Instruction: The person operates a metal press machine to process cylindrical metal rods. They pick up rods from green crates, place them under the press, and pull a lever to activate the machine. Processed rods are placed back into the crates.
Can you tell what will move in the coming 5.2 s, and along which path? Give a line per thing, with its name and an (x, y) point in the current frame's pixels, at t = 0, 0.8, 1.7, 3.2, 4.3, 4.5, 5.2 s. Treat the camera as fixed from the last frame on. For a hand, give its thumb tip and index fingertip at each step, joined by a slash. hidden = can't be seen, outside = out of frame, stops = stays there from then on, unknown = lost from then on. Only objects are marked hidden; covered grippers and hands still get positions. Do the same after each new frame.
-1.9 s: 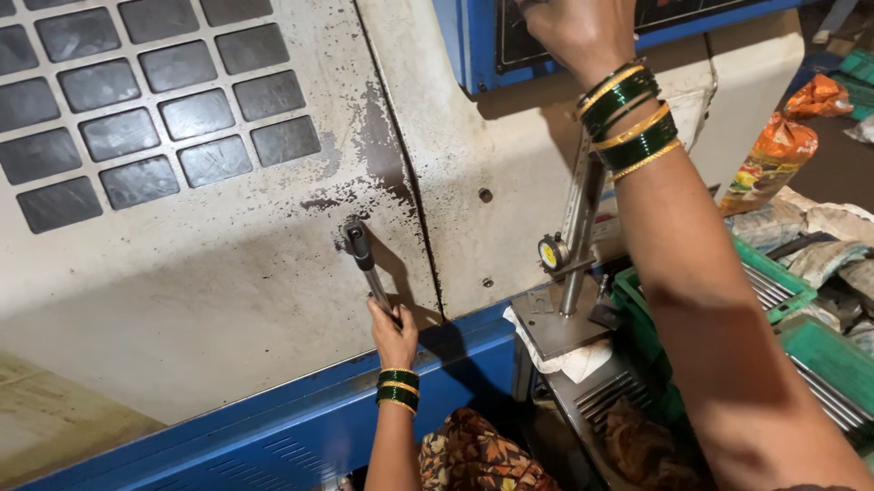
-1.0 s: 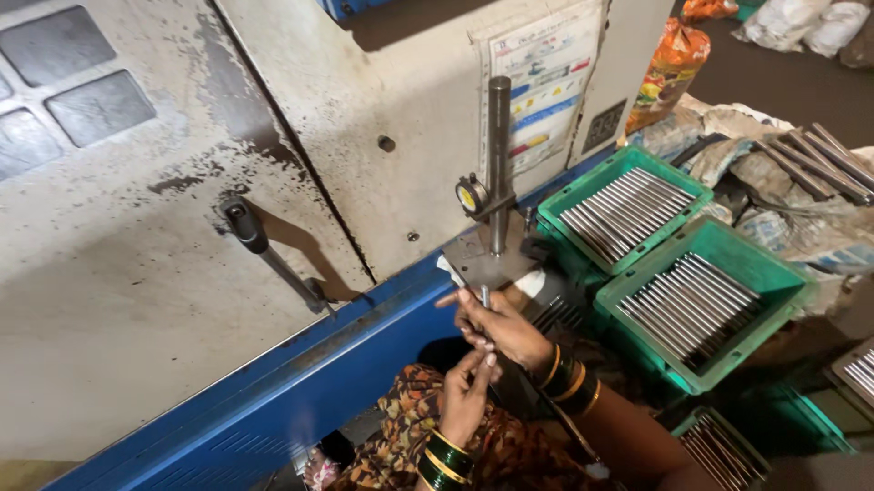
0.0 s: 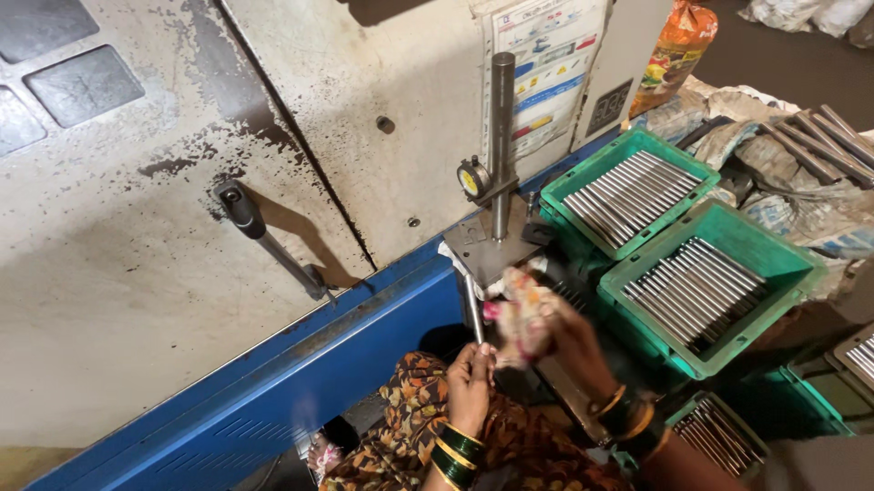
shiny machined steel rod: (474, 311) (407, 298) (413, 312) (433, 252) (430, 208) stops
stained patterned rag: (522, 316) (437, 223) (440, 327) hidden hidden hidden hidden
left hand: (486, 349)/(495, 352) (404, 334)/(413, 327) (398, 295)/(418, 290) (444, 282)/(437, 263) (454, 282)/(450, 270) (454, 282)/(450, 271) (456, 288)/(454, 279)
right hand: (540, 309)/(523, 294) (452, 214)/(441, 235) (437, 340)/(439, 315) (426, 235)/(429, 222) (431, 219)/(427, 200) (431, 216)/(426, 197) (425, 216)/(420, 191)

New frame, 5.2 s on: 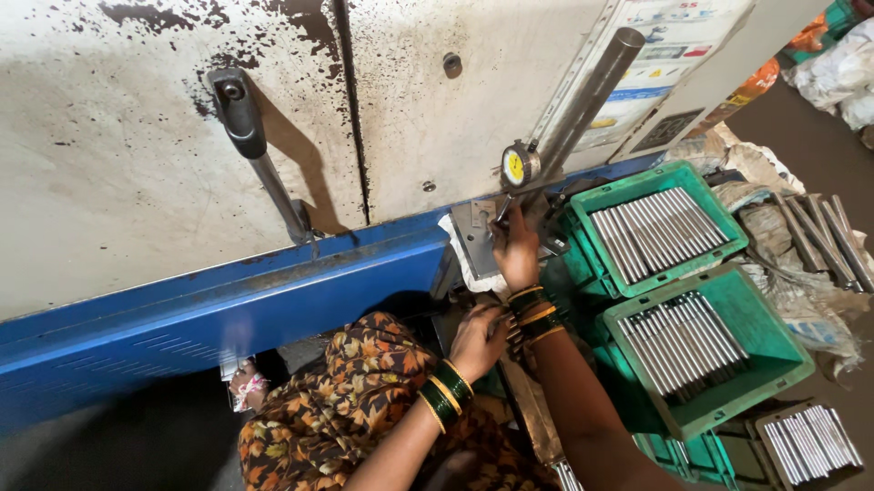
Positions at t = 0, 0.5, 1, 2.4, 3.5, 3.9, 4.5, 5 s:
shiny machined steel rod: (503, 213) (537, 292) (608, 312) (430, 471) (436, 444) (451, 453) (462, 446) (459, 428)
dark U-shaped snap gauge: hidden hidden (594, 316) outside (426, 472) (443, 487) (434, 455) (447, 448)
left hand: (505, 322)/(503, 308) (513, 362)/(513, 348) (522, 389)/(522, 373) (389, 405)/(414, 411) (420, 396)/(438, 410) (433, 396)/(449, 421) (421, 381)/(440, 403) (433, 375)/(455, 395)
right hand: (496, 220)/(504, 188) (518, 285)/(526, 266) (586, 278)/(578, 305) (435, 485)/(435, 458) (460, 451)/(449, 443) (436, 485)/(449, 460) (464, 459)/(466, 437) (453, 460)/(463, 426)

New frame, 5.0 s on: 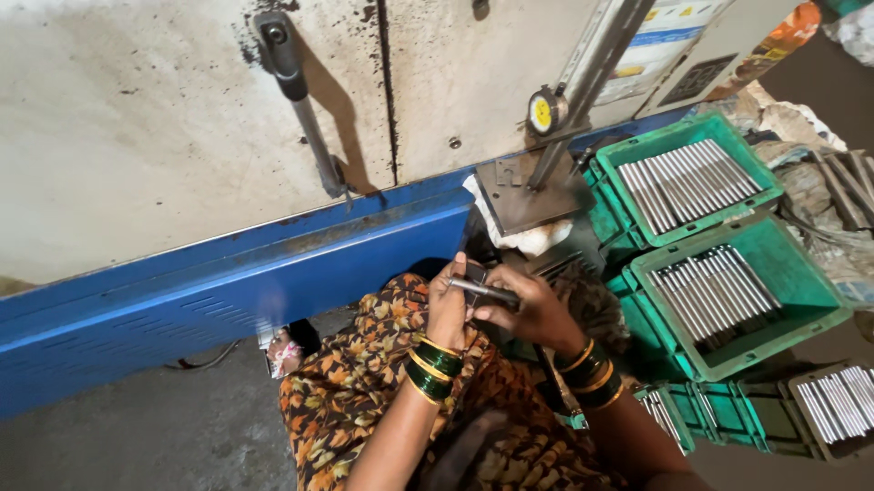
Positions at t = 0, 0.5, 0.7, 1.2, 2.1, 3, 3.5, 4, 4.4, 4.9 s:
shiny machined steel rod: (482, 289) (495, 285) (493, 283) (511, 278) (598, 241) (650, 180) (628, 190) (607, 193) (574, 182) (548, 173)
dark U-shaped snap gauge: (474, 277) (472, 274) (471, 273) (486, 270) (526, 276) (592, 189) hidden hidden hidden hidden
left hand: (460, 257)/(478, 274) (462, 251)/(476, 269) (459, 254)/(475, 269) (485, 246)/(503, 261) (554, 242)/(566, 247) (549, 251)/(554, 244) (537, 256)/(547, 250) (534, 262)/(547, 261) (521, 264)/(535, 261) (499, 258)/(513, 255)
right hand: (478, 314)/(485, 288) (493, 299)/(494, 282) (494, 293)/(496, 275) (503, 297)/(510, 276) (585, 258)/(585, 243) (634, 178)/(638, 169) (618, 196)/(622, 188) (595, 198)/(596, 195) (559, 190)/(561, 185) (534, 185)/(539, 181)

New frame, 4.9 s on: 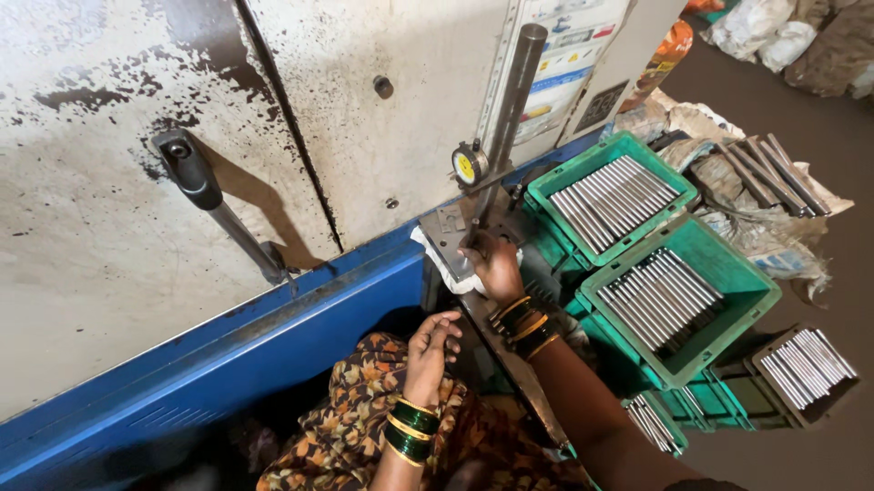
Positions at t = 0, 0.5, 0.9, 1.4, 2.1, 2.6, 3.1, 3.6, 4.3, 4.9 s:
shiny machined steel rod: (472, 237) (466, 219) (460, 214) (457, 216) (495, 276) (540, 315) (558, 336) (507, 302) (612, 185) (615, 193)
left hand: (445, 322)/(457, 317) (438, 323)/(453, 319) (428, 325)/(443, 321) (426, 328)/(441, 324) (477, 331)/(465, 307) (524, 349)/(525, 330) (539, 365)/(542, 347) (505, 337)/(508, 318) (565, 340)/(571, 335) (573, 339)/(578, 336)
right hand: (462, 250)/(466, 245) (453, 229)/(460, 224) (449, 227)/(453, 223) (446, 226)/(448, 222) (486, 279)/(485, 281) (553, 318)/(545, 314) (598, 306)/(584, 306) (514, 296)/(501, 296) (609, 187)/(611, 181) (641, 194)/(645, 193)

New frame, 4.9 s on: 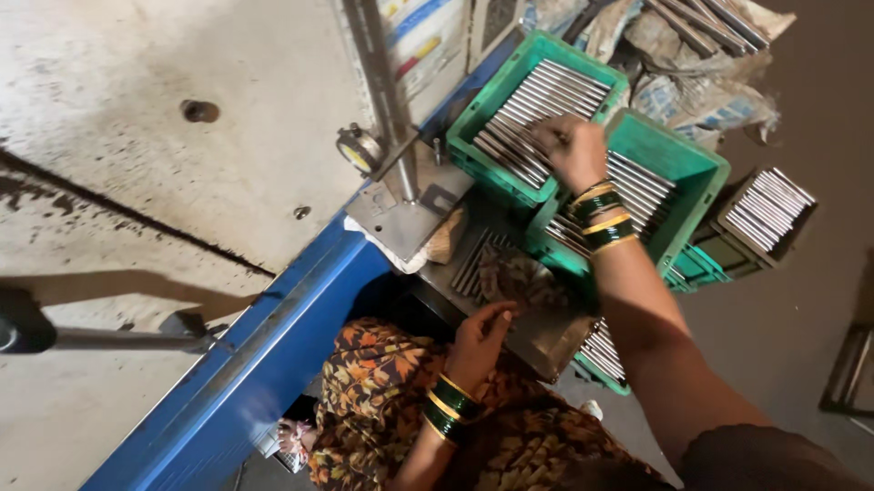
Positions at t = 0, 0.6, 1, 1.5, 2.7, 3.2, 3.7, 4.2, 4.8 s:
dull steel rod: hidden hidden hidden (662, 228) (503, 390) (487, 398) (488, 384) (546, 263) (551, 248)
left hand: (508, 316)/(514, 307) (538, 321)/(546, 317) (546, 352)/(551, 344) (542, 379)/(548, 367) (513, 407)/(502, 378) (509, 389)/(511, 371) (497, 379)/(493, 347) (479, 364)/(474, 338) (458, 361)/(461, 342)
right hand: (542, 136)/(546, 132) (613, 213)/(600, 191) (626, 226)/(620, 204) (659, 233)/(656, 211) (482, 368)/(504, 347) (484, 380)/(475, 366) (488, 346)/(483, 333) (529, 252)/(518, 247) (530, 236)/(519, 234)

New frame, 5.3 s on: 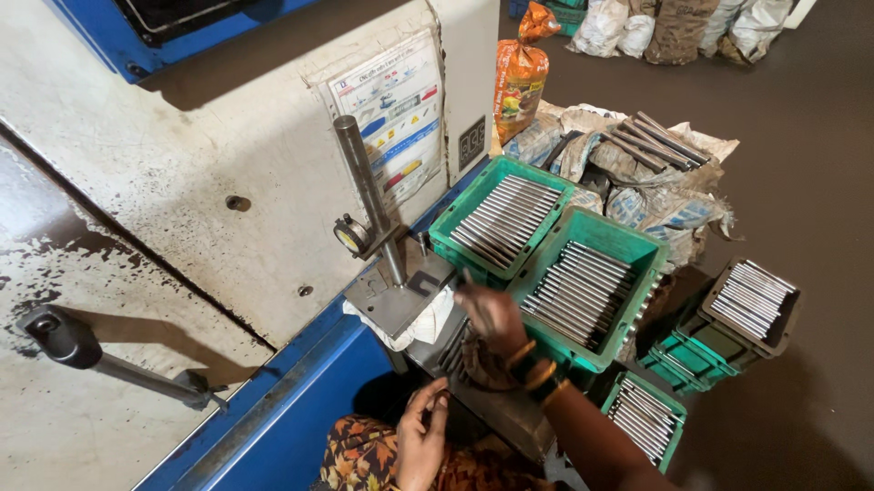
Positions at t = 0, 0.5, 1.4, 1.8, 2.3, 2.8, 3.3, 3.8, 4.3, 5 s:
stained patterned rag: (486, 366) (490, 364) (451, 386) (422, 403) (436, 387) (413, 384) (452, 324) (479, 367) stops
dull steel rod: (477, 300) (486, 367) (419, 379) (386, 408) (386, 400) (439, 343) (484, 292) (475, 303) (485, 287) (493, 288)
left hand: (443, 399)/(445, 382) (443, 404)/(445, 387) (388, 400)/(399, 378) (380, 401)/(389, 383) (388, 396)/(405, 379) (423, 373)/(433, 357) (446, 332)/(456, 309) (505, 384)/(492, 346) (463, 370)/(460, 349) (257, 358)/(196, 356)
right hand: (460, 301)/(454, 297) (473, 365)/(462, 351) (389, 401)/(397, 388) (363, 432)/(366, 418) (359, 427)/(365, 418) (426, 352)/(416, 351) (475, 274)/(455, 282) (459, 291)/(448, 300) (467, 275)/(462, 275) (474, 278)/(477, 278)

